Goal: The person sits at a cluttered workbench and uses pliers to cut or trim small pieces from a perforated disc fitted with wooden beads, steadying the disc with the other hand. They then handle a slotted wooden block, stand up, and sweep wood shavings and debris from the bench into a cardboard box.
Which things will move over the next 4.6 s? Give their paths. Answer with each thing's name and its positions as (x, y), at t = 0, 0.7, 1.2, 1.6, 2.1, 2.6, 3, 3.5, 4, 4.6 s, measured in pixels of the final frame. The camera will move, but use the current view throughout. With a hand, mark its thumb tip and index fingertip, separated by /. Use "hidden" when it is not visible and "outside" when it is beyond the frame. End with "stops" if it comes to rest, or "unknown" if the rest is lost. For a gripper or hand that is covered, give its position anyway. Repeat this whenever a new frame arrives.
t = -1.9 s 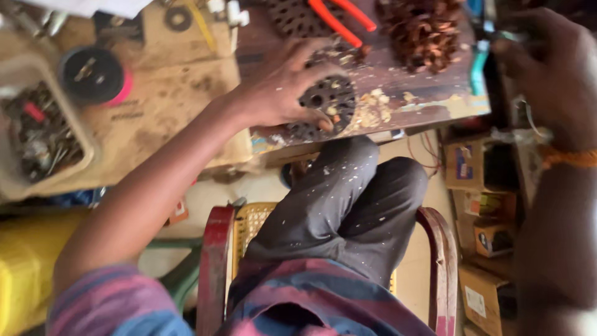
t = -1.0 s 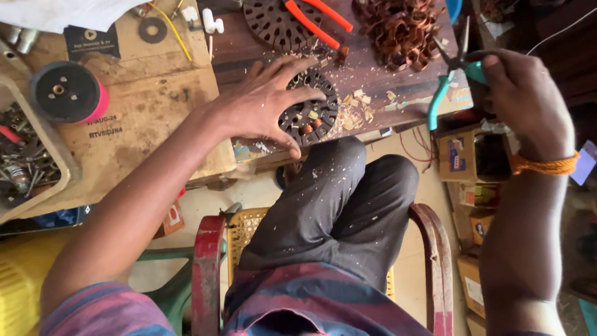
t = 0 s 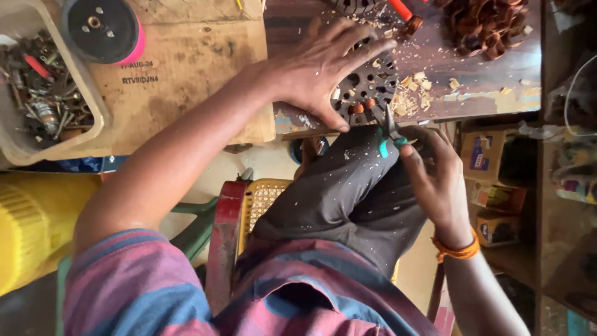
teal-handled needle-nose pliers: (390, 133) (381, 141) (483, 92) (573, 21) (415, 139) (396, 121) (391, 131) (373, 160) (567, 20) (554, 27)
perforated slotted disc (fan stator core): (364, 86) (365, 86) (368, 76) (362, 70) (364, 79) (367, 80) (366, 88) (369, 86) (367, 79) (367, 79)
small copper coil piece: (369, 103) (376, 116) hidden hidden hidden hidden hidden hidden hidden hidden
small copper coil piece: (356, 109) (356, 109) (356, 109) (356, 109) (356, 109) (356, 109) (373, 100) (358, 143) hidden hidden
left hand: (333, 138)/(393, 42) (329, 138)/(392, 45) (359, 136)/(385, 18) (352, 113)/outside (326, 134)/(380, 63) (329, 129)/(392, 34) (327, 134)/(391, 50) (331, 137)/(398, 54) (366, 94)/outside (383, 49)/(370, 1)
right hand: (403, 147)/(407, 130) (375, 157)/(389, 140) (462, 123)/(469, 116) (563, 33)/(596, 0) (428, 149)/(426, 121) (413, 135)/(416, 127) (393, 171)/(392, 162) (367, 170)/(372, 145) (534, 54)/(569, 8) (583, 1)/(567, 5)

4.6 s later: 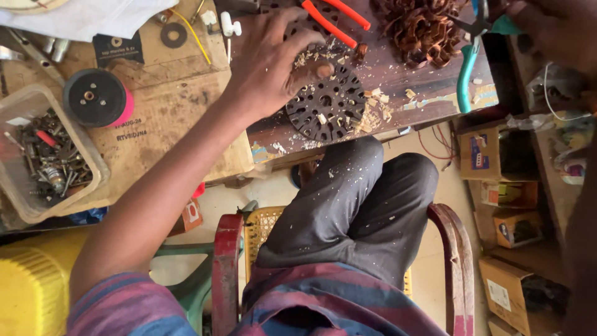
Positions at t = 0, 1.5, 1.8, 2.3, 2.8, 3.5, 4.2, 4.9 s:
teal-handled needle-nose pliers: (479, 32) (370, 235) (373, 235) (375, 238) (376, 243) stops
perforated slotted disc (fan stator core): (326, 103) (327, 75) (325, 82) (324, 68) (356, 77) (412, 59) (343, 70) (300, 73)
left hand: (334, 75)/(318, 37) (306, 97)/(293, 29) (282, 111)/(308, 58) (296, 65)/(319, 46) (332, 63)/(322, 48) (300, 84)/(288, 59) (320, 75)/(318, 30) (291, 76)/(279, 49)
right hand: (505, 5)/(496, 10) (379, 237)/(386, 224) (380, 224)/(382, 211) (370, 212)/(367, 206) (389, 129)/(418, 89) (455, 68)/(434, 79) (382, 64)/(385, 44) (362, 37)/(359, 30)

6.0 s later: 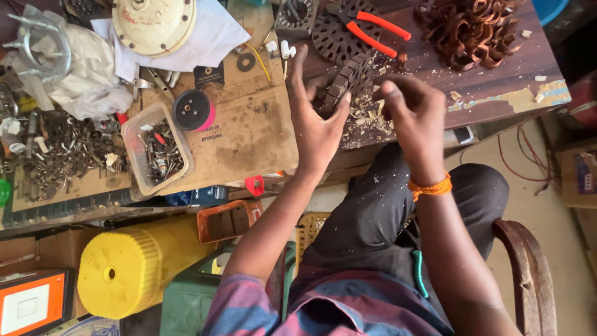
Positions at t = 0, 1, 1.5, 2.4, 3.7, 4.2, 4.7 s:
perforated slotted disc (fan stator core): (346, 84) (347, 83) (347, 80) (352, 83) (361, 86) (369, 91) (352, 85)
left hand: (347, 96)/(300, 51) (345, 91)/(334, 82) (351, 92)/(336, 78) (354, 96)/(340, 83) (359, 102)/(348, 84) (362, 108)/(357, 91) (355, 96)/(338, 87)
right hand: (384, 85)/(381, 83) (403, 89)/(401, 82) (362, 88)/(362, 81) (364, 91)/(365, 89) (381, 97)/(379, 88) (377, 104)/(377, 105) (394, 100)/(395, 107)

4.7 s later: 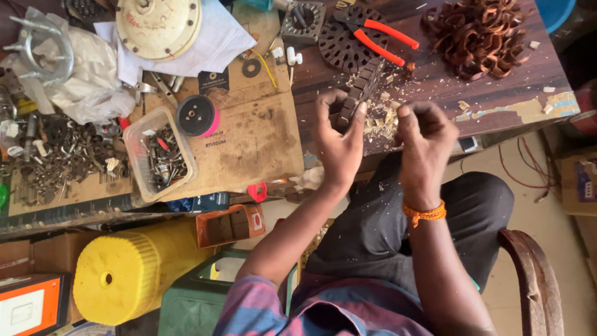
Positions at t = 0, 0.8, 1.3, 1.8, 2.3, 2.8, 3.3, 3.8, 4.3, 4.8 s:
perforated slotted disc (fan stator core): (360, 93) (361, 91) (363, 92) (378, 97) (369, 98) (363, 90) stops
left hand: (363, 104)/(347, 95) (360, 106)/(351, 93) (367, 102)/(353, 92) (363, 113)/(329, 78) (362, 110)/(356, 92) (358, 103)/(351, 87) (366, 109)/(356, 95) (375, 108)/(350, 66) (373, 110)/(328, 65) (368, 107)/(357, 90)
right hand: (402, 109)/(403, 116) (363, 109)/(369, 95) (383, 108)/(394, 91) (390, 98)/(405, 67) (369, 103)/(378, 68) (387, 96)/(389, 87) (376, 97)/(382, 90) (387, 101)/(395, 87) (377, 95)/(381, 88) (383, 106)/(394, 95)

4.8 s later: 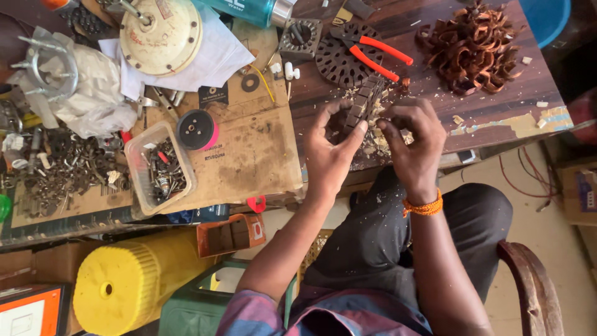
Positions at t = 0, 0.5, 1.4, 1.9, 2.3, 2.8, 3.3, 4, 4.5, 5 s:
perforated slotted disc (fan stator core): (361, 105) (360, 112) (370, 114) (365, 115) (369, 116) (361, 113) (351, 116) (365, 121) (358, 116) (354, 122)
left hand: (363, 123)/(353, 106) (361, 130)/(355, 114) (370, 135)/(360, 116) (366, 135)/(354, 119) (371, 137)/(359, 129) (361, 132)/(355, 101) (353, 130)/(340, 101) (367, 141)/(358, 115) (358, 134)/(328, 103) (347, 133)/(300, 109)
right hand: (378, 123)/(389, 112) (374, 124)/(375, 120) (385, 124)/(384, 123) (380, 120)/(376, 122) (378, 125)/(378, 126) (390, 120)/(391, 123) (366, 126)/(366, 109) (378, 119)/(385, 112) (392, 124)/(396, 120) (382, 129)/(385, 127)

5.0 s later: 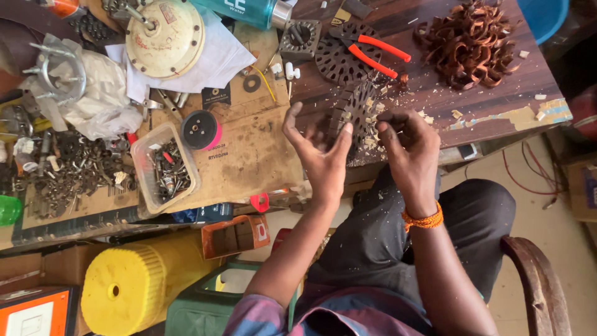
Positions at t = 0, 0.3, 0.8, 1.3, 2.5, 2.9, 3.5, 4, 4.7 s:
perforated slotted disc (fan stator core): (354, 118) (361, 116) (367, 119) (357, 116) (363, 119) (373, 117) (378, 120) (364, 108) (363, 120)
left hand: (348, 128)/(301, 106) (355, 128)/(315, 105) (363, 137)/(324, 104) (356, 119)/(348, 102) (374, 125)/(361, 102) (378, 127)/(359, 97) (383, 132)/(376, 101) (370, 115)/(362, 96) (367, 129)/(358, 112)
right hand: (382, 124)/(384, 122) (378, 125)/(378, 120) (388, 108)/(396, 85) (368, 107)/(372, 80) (381, 94)/(390, 89) (387, 105)/(394, 107) (400, 100)/(405, 103) (420, 126)/(425, 129) (468, 151)/(471, 146)

